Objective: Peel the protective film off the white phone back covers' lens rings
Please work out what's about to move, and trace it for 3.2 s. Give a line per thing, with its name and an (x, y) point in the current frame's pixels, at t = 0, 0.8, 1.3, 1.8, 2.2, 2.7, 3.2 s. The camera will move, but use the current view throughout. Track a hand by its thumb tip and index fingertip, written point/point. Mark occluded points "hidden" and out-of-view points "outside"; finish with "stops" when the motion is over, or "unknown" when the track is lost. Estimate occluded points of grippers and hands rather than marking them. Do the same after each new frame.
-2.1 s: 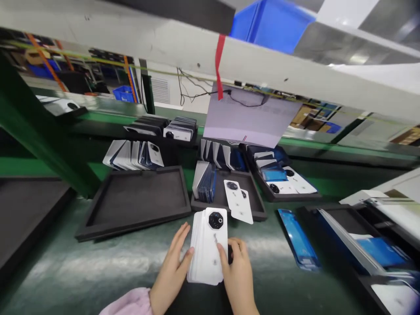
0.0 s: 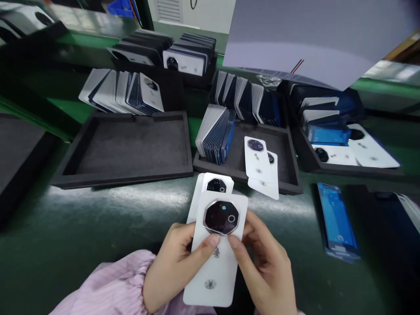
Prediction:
white phone back cover: (216, 249) (220, 249) (217, 243) (220, 245) (219, 245) (221, 245) (223, 244)
clear protective lens film: (221, 217) (226, 218) (224, 216) (254, 238) hidden hidden hidden
left hand: (218, 233)/(205, 257) (218, 231)/(204, 256) (216, 234)/(208, 254) (215, 236)/(199, 258) (216, 233)/(205, 259) (216, 228)/(213, 262) (220, 228)/(221, 250)

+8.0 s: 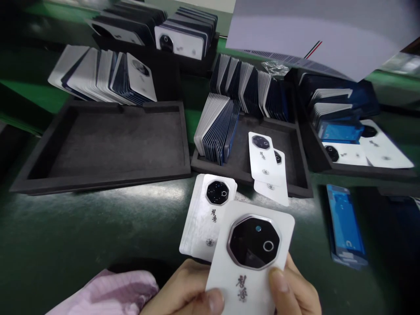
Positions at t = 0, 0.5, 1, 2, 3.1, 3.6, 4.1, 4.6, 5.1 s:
white phone back cover: hidden hidden hidden (236, 265) (244, 269) (248, 271) (238, 263) (268, 158) (274, 157)
clear protective lens film: hidden hidden (274, 223) (258, 239) (260, 232) (259, 235) (248, 224) (268, 141) (272, 140)

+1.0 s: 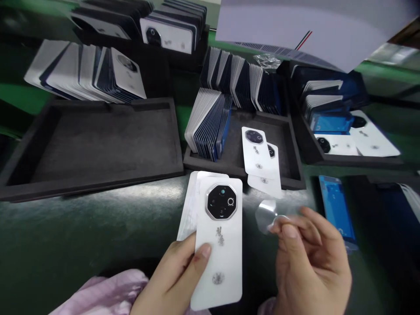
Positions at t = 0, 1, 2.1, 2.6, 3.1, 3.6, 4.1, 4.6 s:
white phone back cover: hidden (231, 260) (238, 263) (242, 264) (233, 257) (262, 152) (266, 151) (266, 151)
clear protective lens film: (266, 216) (251, 232) (252, 225) (251, 229) (241, 218) (261, 135) stops
white phone back cover: (209, 212) (209, 212) (209, 212) (209, 212) (209, 212) (209, 212) (212, 216) (210, 249)
right hand: (283, 223)/(300, 208) (262, 228)/(268, 235) (257, 226)/(261, 230) (253, 226)/(258, 226) (245, 235)/(243, 229) (269, 135)/(274, 133) (214, 215)/(229, 223) (223, 234)/(230, 235)

